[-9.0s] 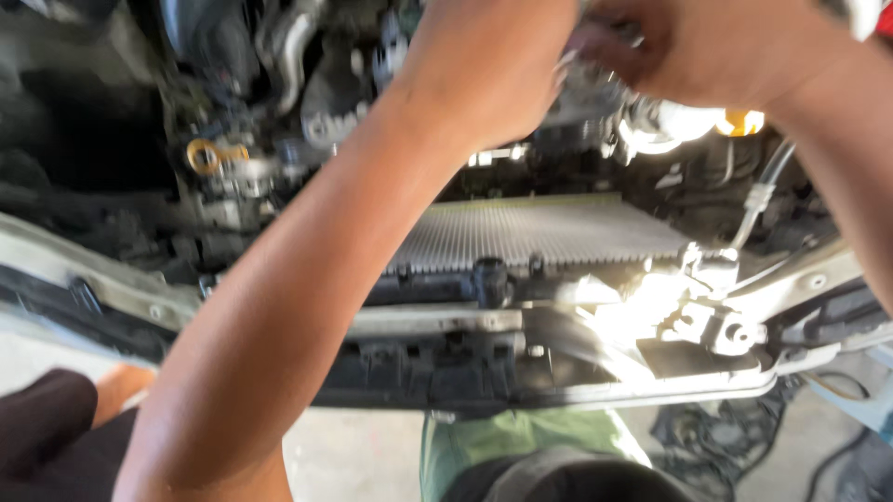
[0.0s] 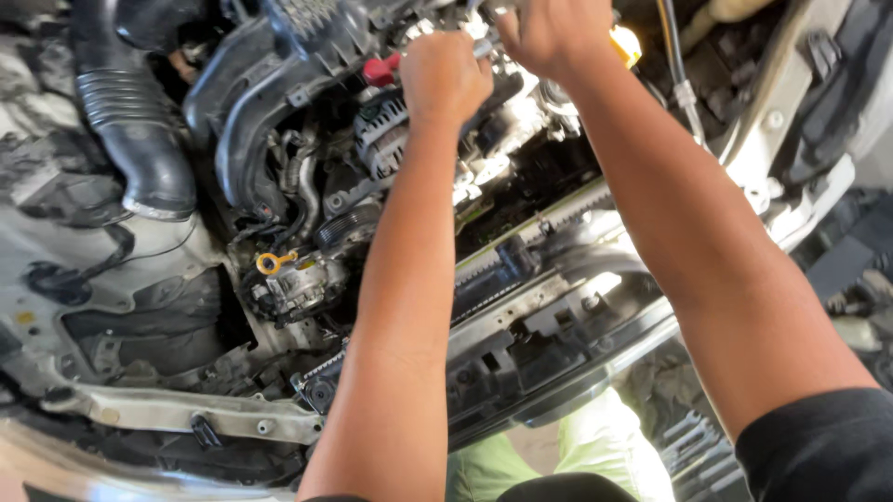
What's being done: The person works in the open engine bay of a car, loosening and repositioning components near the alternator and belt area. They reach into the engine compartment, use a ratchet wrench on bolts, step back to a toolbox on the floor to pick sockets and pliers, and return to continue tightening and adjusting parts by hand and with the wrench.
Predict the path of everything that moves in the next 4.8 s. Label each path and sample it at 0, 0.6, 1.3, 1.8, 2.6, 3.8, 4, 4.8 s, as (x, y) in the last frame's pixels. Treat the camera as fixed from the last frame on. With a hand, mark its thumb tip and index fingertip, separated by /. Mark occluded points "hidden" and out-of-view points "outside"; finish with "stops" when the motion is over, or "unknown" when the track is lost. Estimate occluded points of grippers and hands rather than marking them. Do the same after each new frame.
chrome ratchet wrench: (484, 46) (455, 59) (427, 63) (446, 73) (454, 66) (488, 59) (487, 57) (481, 58)
left hand: (485, 57)/(466, 58) (464, 58)/(447, 82) (437, 68)/(432, 87) (404, 108)/(411, 101) (383, 111)/(377, 123) (344, 162)/(341, 163) (344, 158)/(341, 161) (402, 125)/(383, 110)

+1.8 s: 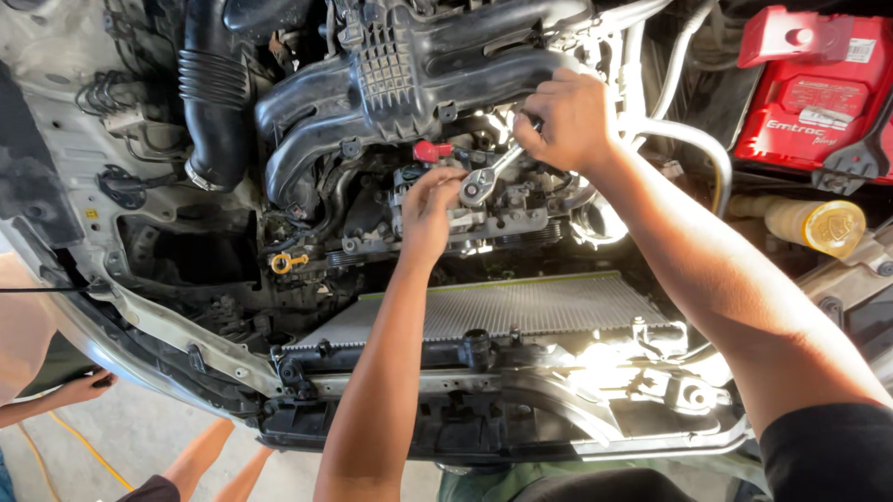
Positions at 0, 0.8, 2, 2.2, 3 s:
chrome ratchet wrench: (502, 163) (515, 154) (548, 163) (544, 166) (540, 163)
left hand: (453, 179)/(462, 171) (430, 180)/(422, 186) (386, 196)/(383, 196) (387, 193)/(383, 195) (437, 211)/(425, 194)
right hand: (520, 120)/(533, 121) (530, 114)/(543, 120) (556, 116)/(575, 125) (567, 122)/(588, 129) (559, 131)/(591, 138)

